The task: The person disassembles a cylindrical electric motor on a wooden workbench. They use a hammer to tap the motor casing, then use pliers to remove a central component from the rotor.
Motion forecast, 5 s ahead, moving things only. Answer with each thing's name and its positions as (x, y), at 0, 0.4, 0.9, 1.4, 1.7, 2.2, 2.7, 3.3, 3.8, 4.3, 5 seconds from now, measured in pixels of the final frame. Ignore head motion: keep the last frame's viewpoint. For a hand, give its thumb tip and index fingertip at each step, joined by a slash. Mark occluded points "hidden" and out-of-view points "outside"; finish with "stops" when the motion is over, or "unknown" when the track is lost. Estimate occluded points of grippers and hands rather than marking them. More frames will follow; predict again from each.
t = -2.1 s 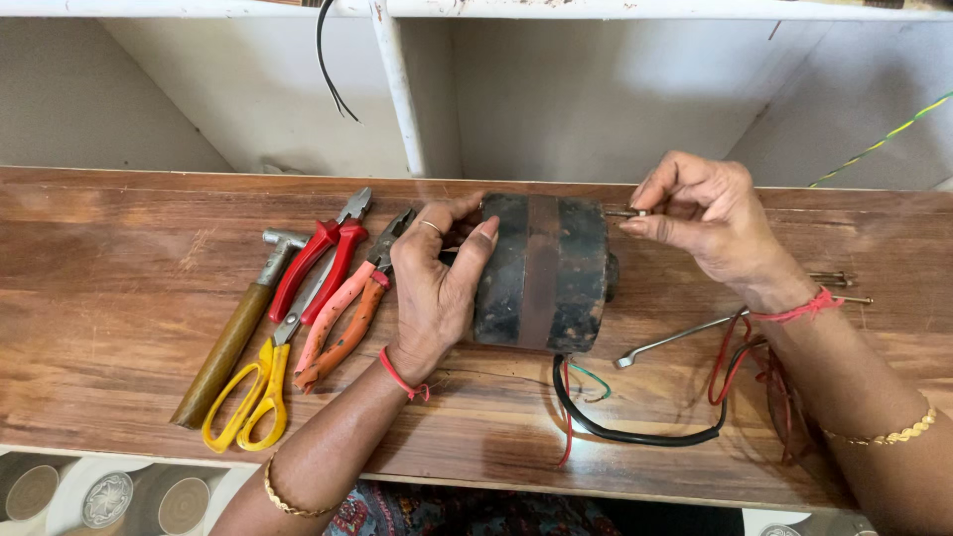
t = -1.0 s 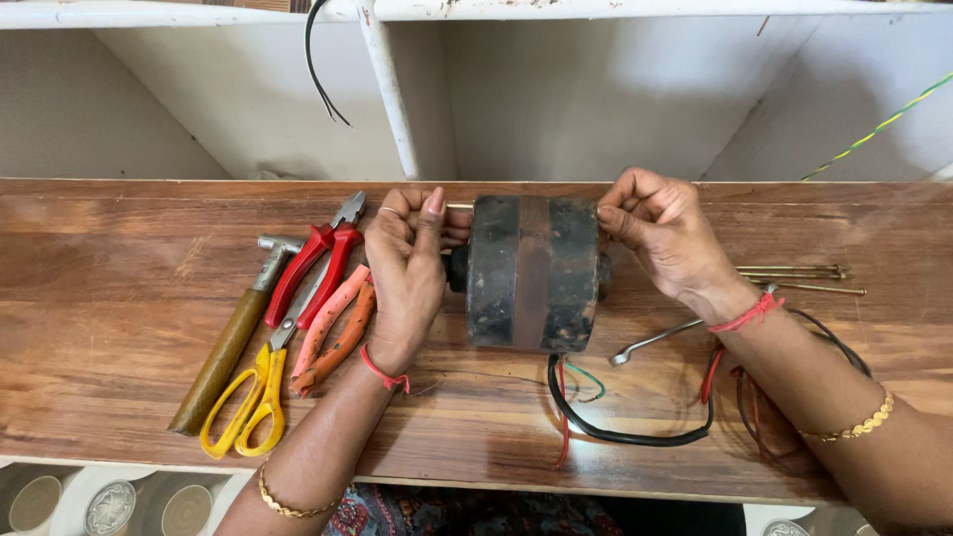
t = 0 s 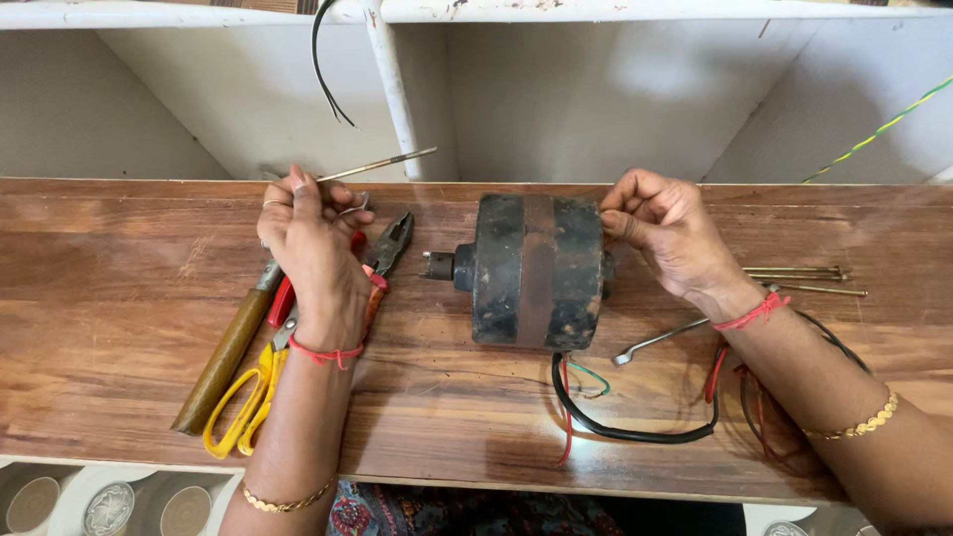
long brass bolt: (369, 167) (516, 206) (541, 202) (547, 207) (546, 204) (546, 203) (543, 205) (545, 203) (553, 197) (558, 187) (560, 200)
left hand: (293, 166)/(313, 186) (451, 198)/(453, 199) (483, 221)/(485, 212) (482, 222)/(484, 211) (483, 214)/(485, 207) (484, 208)/(485, 204) (484, 204)/(485, 201) (487, 210)/(488, 200) (508, 208)/(496, 201) (527, 194)/(522, 192) (530, 204)/(520, 198)
right hand: (603, 219)/(607, 213) (621, 215)/(637, 194) (624, 204)/(638, 187) (620, 207)/(633, 186) (618, 207)/(633, 188) (622, 206)/(634, 191) (624, 193)/(623, 213) (622, 200)/(626, 187) (628, 194)/(640, 171) (635, 190)/(638, 180) (650, 178)/(636, 227)

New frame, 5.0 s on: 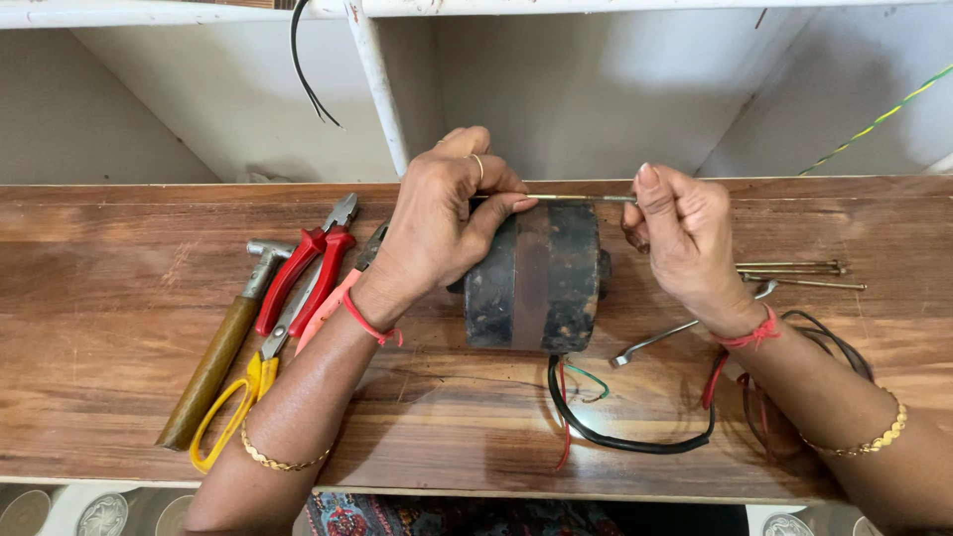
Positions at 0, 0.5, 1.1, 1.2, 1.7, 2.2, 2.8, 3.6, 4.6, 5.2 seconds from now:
right hand: (646, 173)/(633, 224) (642, 169)/(639, 190) (631, 200)/(640, 182) (635, 198)/(642, 186) (637, 192)/(634, 216) (638, 210)/(652, 190) (640, 208)/(659, 183) (634, 205)/(648, 188) (651, 180)/(647, 244) (644, 192)/(642, 211)

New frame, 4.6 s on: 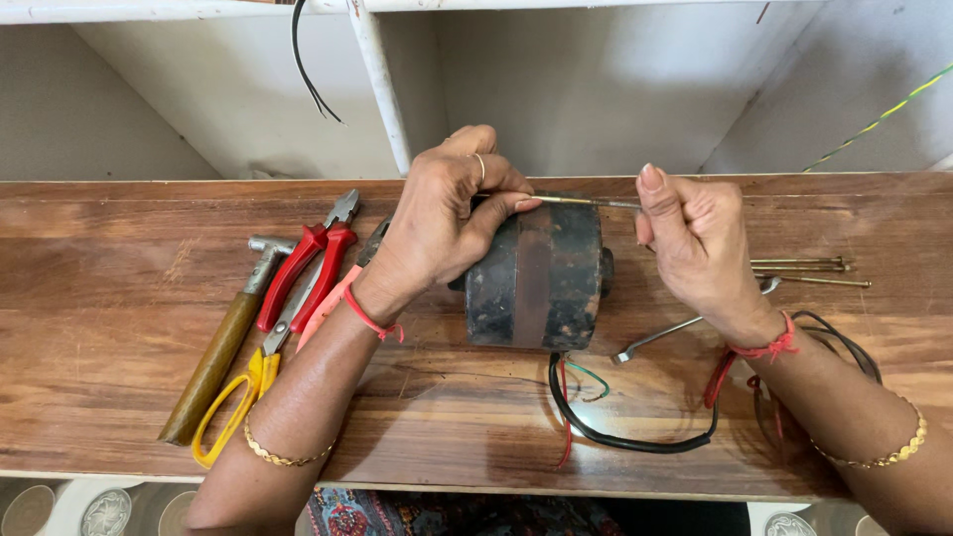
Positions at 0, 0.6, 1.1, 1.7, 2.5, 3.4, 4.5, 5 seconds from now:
right hand: (650, 177)/(647, 242) (643, 190)/(641, 209) (639, 217)/(651, 199) (647, 202)/(644, 219) (648, 219)/(668, 196) (638, 220)/(662, 192) (641, 199)/(642, 216) (641, 219)/(658, 195)

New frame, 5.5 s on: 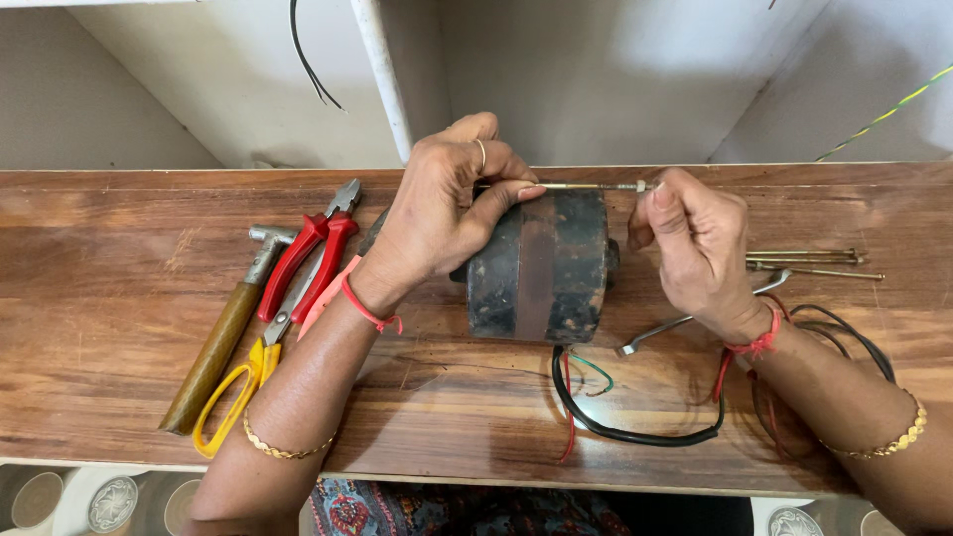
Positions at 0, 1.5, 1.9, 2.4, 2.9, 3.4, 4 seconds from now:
long brass bolt: (566, 185) (568, 185) (566, 185) (566, 187) (566, 187) (729, 196) (808, 258)
right hand: (642, 187)/(643, 224) (642, 200)/(652, 183) (656, 188)/(644, 233) (641, 208)/(647, 198) (615, 176)/(633, 199) (789, 190)/(781, 192) (827, 243)/(821, 232)

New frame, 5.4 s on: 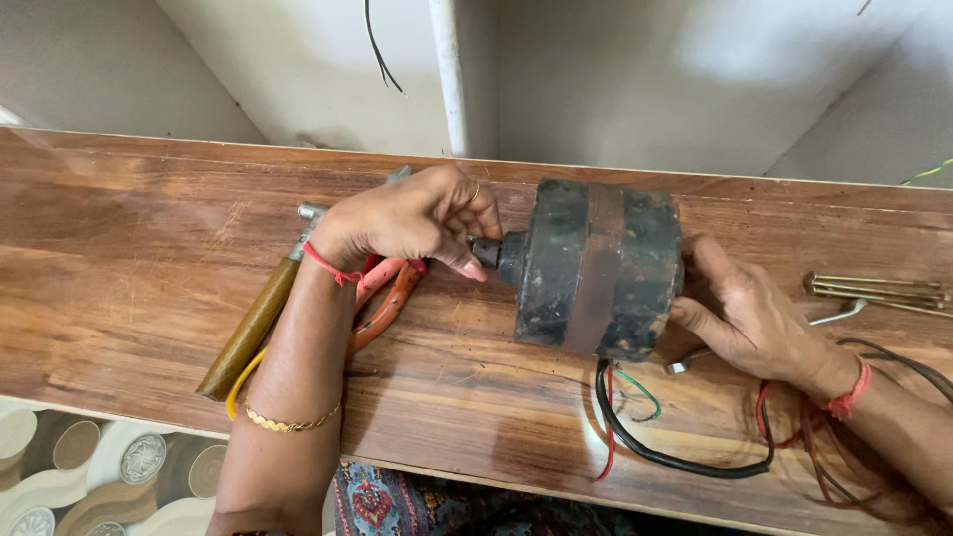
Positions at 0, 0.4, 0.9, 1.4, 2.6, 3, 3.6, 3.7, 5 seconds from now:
black cylindrical electric motor: (597, 270) (599, 253) (597, 212) (600, 210) (613, 221) stops
black cable with red and green wires: (655, 456) (661, 446) (684, 379) (679, 382) (682, 381) (678, 385) stops
left hand: (477, 279)/(491, 245) (488, 252)/(491, 232) (505, 189)/(488, 214) (513, 162)/(504, 186) (510, 212)/(513, 212) (501, 194)/(490, 218) (499, 184)/(490, 228) (478, 167)/(491, 212) (492, 170)/(509, 179)
right hand: (669, 307)/(677, 264) (666, 279)/(676, 256) (691, 232)/(666, 249) (686, 180)/(671, 204) (697, 186)/(675, 202) (695, 189)/(676, 204) stops

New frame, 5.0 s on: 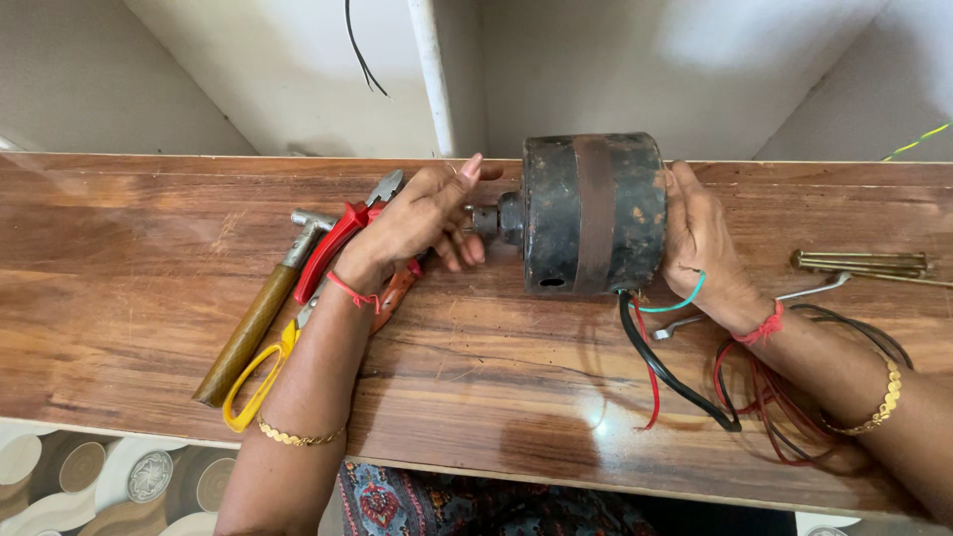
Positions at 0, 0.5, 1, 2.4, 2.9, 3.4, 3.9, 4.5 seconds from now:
black cylindrical electric motor: (593, 213) (592, 215) (592, 210) (568, 214) stops
silver ring spanner: (786, 295) (786, 295) (786, 295) (676, 310) (755, 293) stops
black cable with red and green wires: (664, 371) (664, 371) (661, 369) (631, 390) (642, 366) (588, 341) (624, 396) (623, 386)
left hand: (473, 166)/(493, 176) (496, 235)/(492, 219) (506, 188)/(476, 221) (535, 178)/(524, 119) (537, 156)/(521, 112) (532, 161)/(516, 125) (532, 157)/(518, 120) (532, 153)/(517, 117)
right hand: (671, 179)/(657, 197) (670, 181)/(656, 199) (670, 178)/(651, 189) (668, 328)/(683, 301) (571, 330)/(595, 295) (577, 374)/(570, 355) (599, 326)/(617, 298) (565, 301)/(623, 301)

